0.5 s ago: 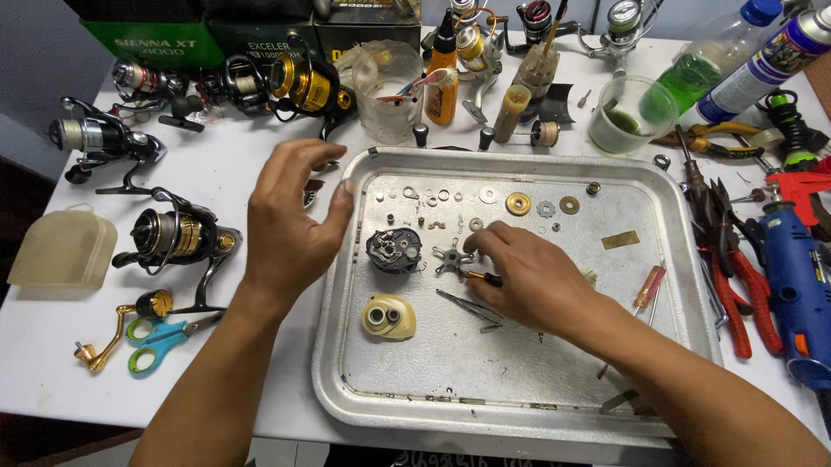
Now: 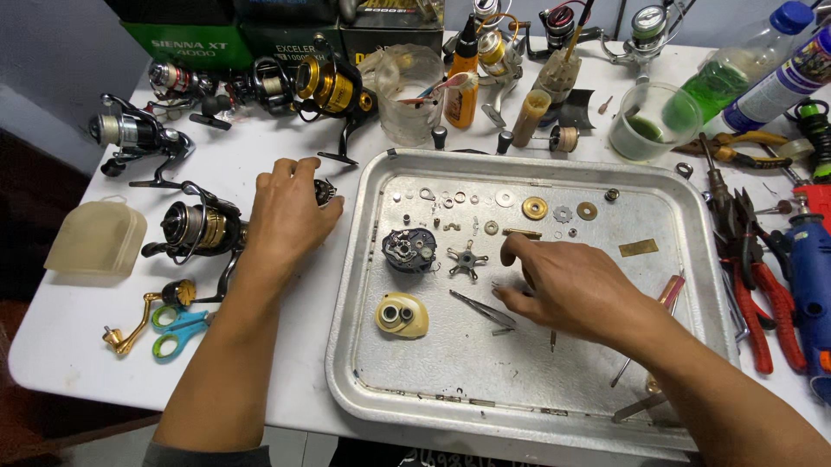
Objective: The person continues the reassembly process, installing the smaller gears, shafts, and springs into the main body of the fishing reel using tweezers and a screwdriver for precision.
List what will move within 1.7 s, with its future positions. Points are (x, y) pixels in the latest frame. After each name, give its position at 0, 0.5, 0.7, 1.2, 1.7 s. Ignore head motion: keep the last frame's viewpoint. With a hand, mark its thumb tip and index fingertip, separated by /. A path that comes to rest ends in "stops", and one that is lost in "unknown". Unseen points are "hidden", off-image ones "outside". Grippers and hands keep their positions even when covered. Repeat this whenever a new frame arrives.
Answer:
round black reel side plate: (322, 193) (330, 184) (368, 190) (462, 260) (465, 259)
left hand: (332, 200)/(316, 162) (331, 202)/(326, 155) (378, 216)/(372, 153) (482, 282)/(476, 228) (487, 286)/(467, 222)
right hand: (510, 294)/(513, 264) (506, 261)/(511, 242) (498, 256)/(498, 243) (485, 271)/(473, 267) (491, 260)/(484, 265)

